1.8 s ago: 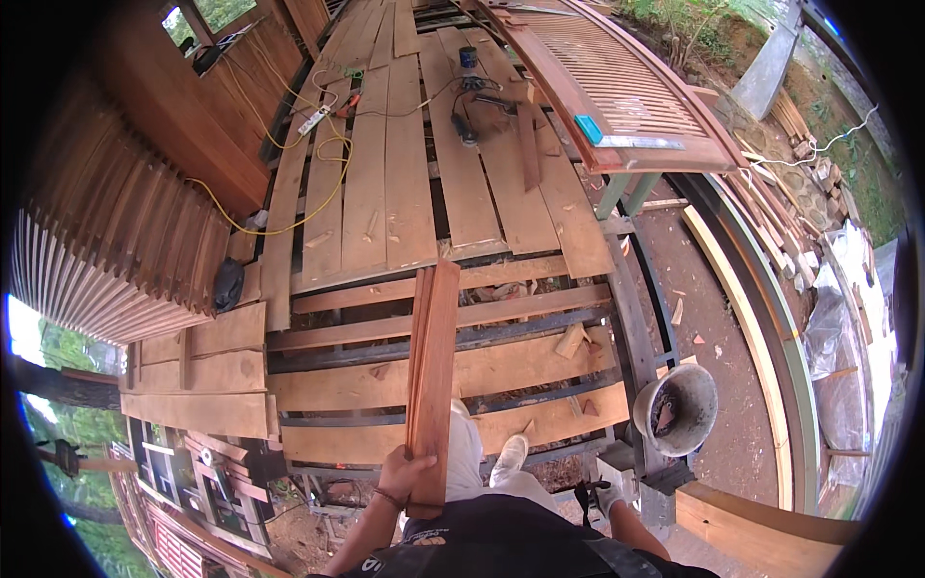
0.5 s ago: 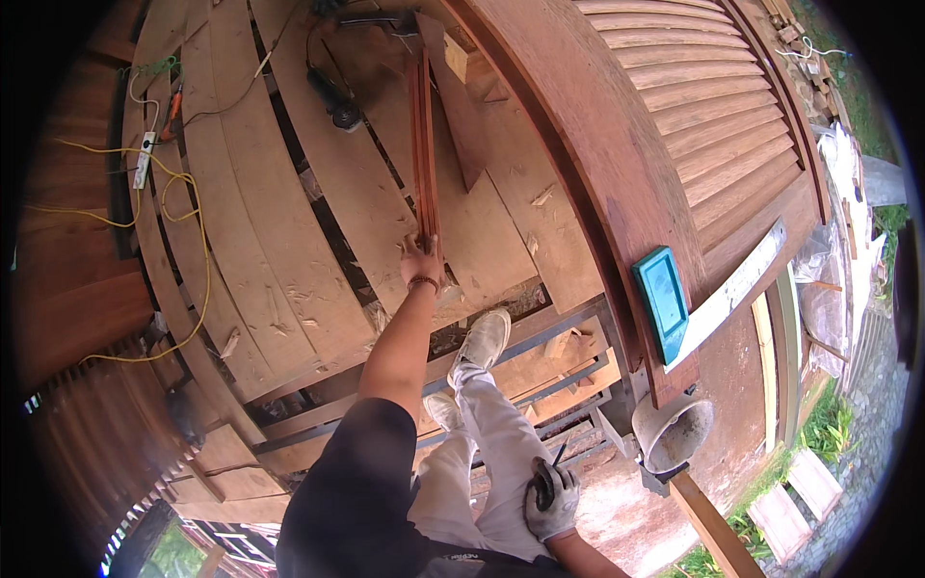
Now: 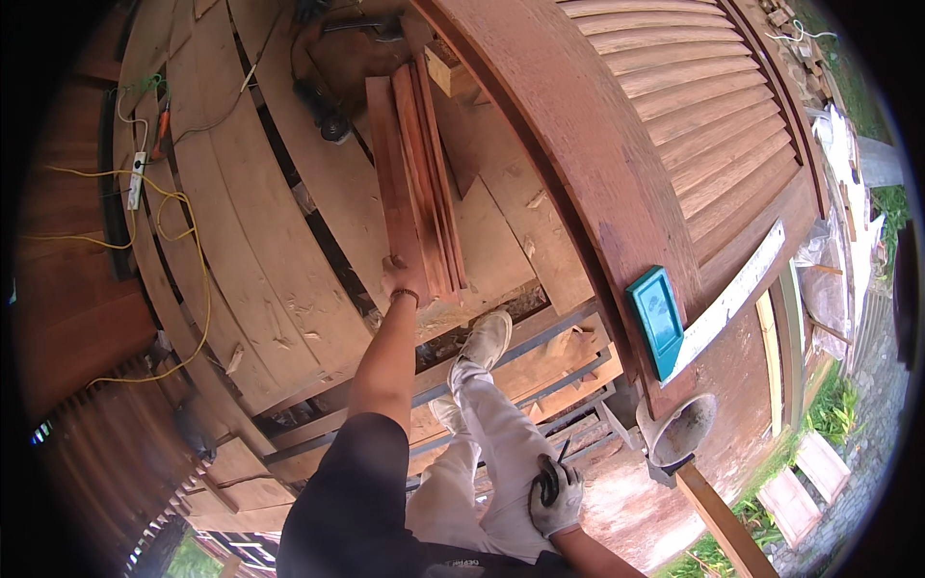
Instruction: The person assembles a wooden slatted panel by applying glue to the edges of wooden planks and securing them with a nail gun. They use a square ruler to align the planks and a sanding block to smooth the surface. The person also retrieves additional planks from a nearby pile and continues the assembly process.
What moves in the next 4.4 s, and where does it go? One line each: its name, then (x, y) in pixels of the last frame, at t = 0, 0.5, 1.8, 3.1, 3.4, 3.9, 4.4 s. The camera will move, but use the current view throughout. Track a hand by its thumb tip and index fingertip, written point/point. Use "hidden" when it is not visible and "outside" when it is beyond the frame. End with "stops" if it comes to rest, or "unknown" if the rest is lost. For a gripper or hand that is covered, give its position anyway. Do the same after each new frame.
reddish wooden plank: (393, 188) (260, 253) (732, 232) (747, 240) (740, 237) (747, 249) (751, 291)
steel try square with teal handle: (705, 329) (705, 329) (705, 329) (705, 329) (705, 329) (705, 329) (716, 278)
left hand: (397, 257)/(393, 259) (272, 399)/(276, 397) (685, 258)/(649, 252) (685, 285)/(659, 267) (675, 280)/(656, 259) (682, 295)/(671, 279) (669, 305)/(690, 250)
right hand: (538, 484)/(545, 459) (509, 457)/(515, 443) (487, 458)/(490, 450) (502, 444)/(505, 437) (497, 441)/(499, 433) (730, 292)/(714, 289) (732, 314)/(725, 312)

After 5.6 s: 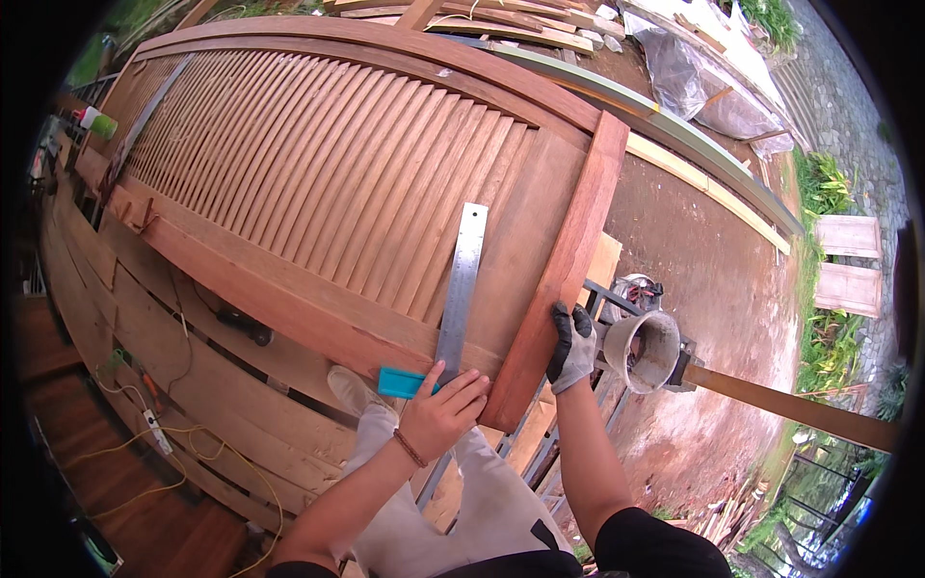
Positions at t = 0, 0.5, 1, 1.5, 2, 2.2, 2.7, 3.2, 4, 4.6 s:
reddish wooden plank: (567, 275) (576, 273) (571, 270) (560, 281) (569, 291) (562, 289) (553, 263) (534, 266) (532, 283) (593, 291)
steel try square with teal handle: (457, 311) (463, 309) (460, 316) (455, 332) stops
left hand: (472, 417)/(480, 402) (476, 415)/(483, 404) (477, 417)/(484, 405) (440, 421)/(437, 408) (500, 411)/(499, 412) (490, 408)/(491, 408) (465, 402)/(468, 406) (432, 456)/(427, 460) (439, 475)/(440, 477) (508, 463)/(501, 457)
right hand: (559, 307)/(555, 304) (567, 312)/(563, 307) (563, 311)/(561, 305) (560, 293)/(558, 289) (574, 293)/(567, 293) (565, 290)/(563, 294) (541, 295)/(547, 294) (589, 159)/(591, 163) (592, 170)/(593, 164) (640, 160)/(646, 141)

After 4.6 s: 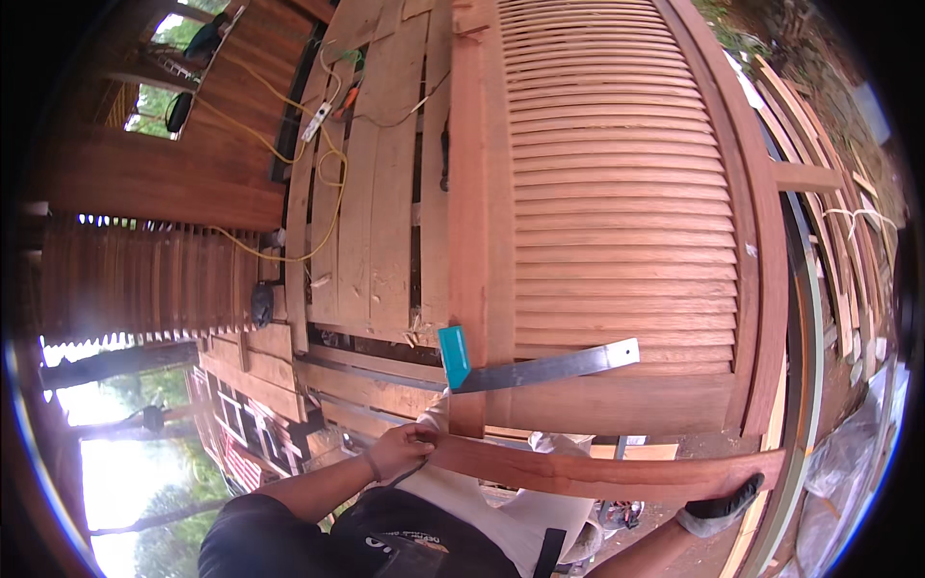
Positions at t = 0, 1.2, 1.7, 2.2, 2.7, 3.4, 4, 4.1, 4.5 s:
reddish wooden plank: (600, 477) (473, 337) (453, 325) (442, 310) (438, 319) (434, 310) (463, 336) (475, 362) (502, 387)
reddish wooden plank with wavy grain: hidden (468, 248) (392, 292) (382, 287) (377, 304) (374, 288) (400, 280) (416, 272) (478, 239)
dark reddish wooden plank: (492, 253) (492, 253) (492, 253) (492, 253) (492, 253) (492, 253) (492, 253) (492, 253) (509, 259)
left hand: (427, 448)/(430, 441) (470, 289)/(470, 283) (404, 363)/(402, 361) (395, 368)/(396, 365) (400, 358)/(402, 350) (396, 360)/(398, 353) (413, 343)/(409, 338) (427, 326)/(421, 321) (501, 301)/(493, 300)
right hand: (735, 476)/(755, 474) (447, 378)/(462, 371) (452, 324)/(462, 316) (443, 298)/(452, 293) (437, 278)/(453, 278) (434, 282)/(451, 280) (462, 321)/(478, 320) (472, 349)/(491, 347) (492, 392)/(510, 389)

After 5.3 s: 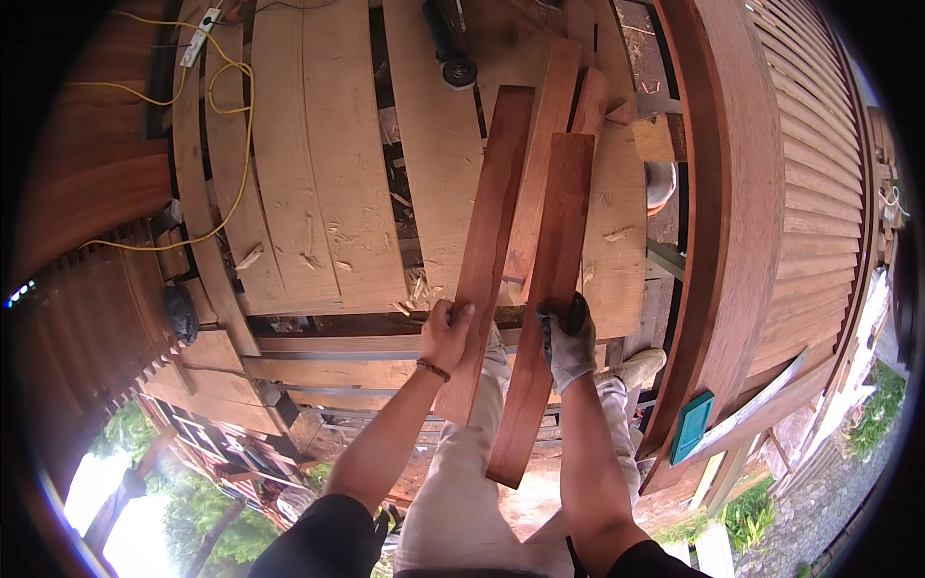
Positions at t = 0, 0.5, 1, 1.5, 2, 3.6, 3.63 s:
reddish wooden plank: (549, 303) (523, 289) (524, 305) (519, 285) (546, 263) hidden hidden
dark reddish wooden plank: (486, 253) (384, 295) (413, 342) (400, 295) (391, 279) (795, 462) (796, 458)
steel try square with teal handle: (727, 425) (727, 425) (727, 425) (727, 425) (727, 425) (765, 349) (768, 350)
left hand: (472, 306)/(457, 313) (464, 364)/(450, 366) (467, 337)/(452, 343) (466, 344)/(450, 348) (438, 370)/(426, 374) (720, 373)/(756, 349) (724, 372)/(760, 348)
right hand: (549, 311)/(559, 294) (529, 279)/(535, 260) (526, 241)/(534, 231) (526, 260)/(532, 243) (544, 240)/(561, 234) (757, 415)/(757, 412) (762, 416)/(761, 412)

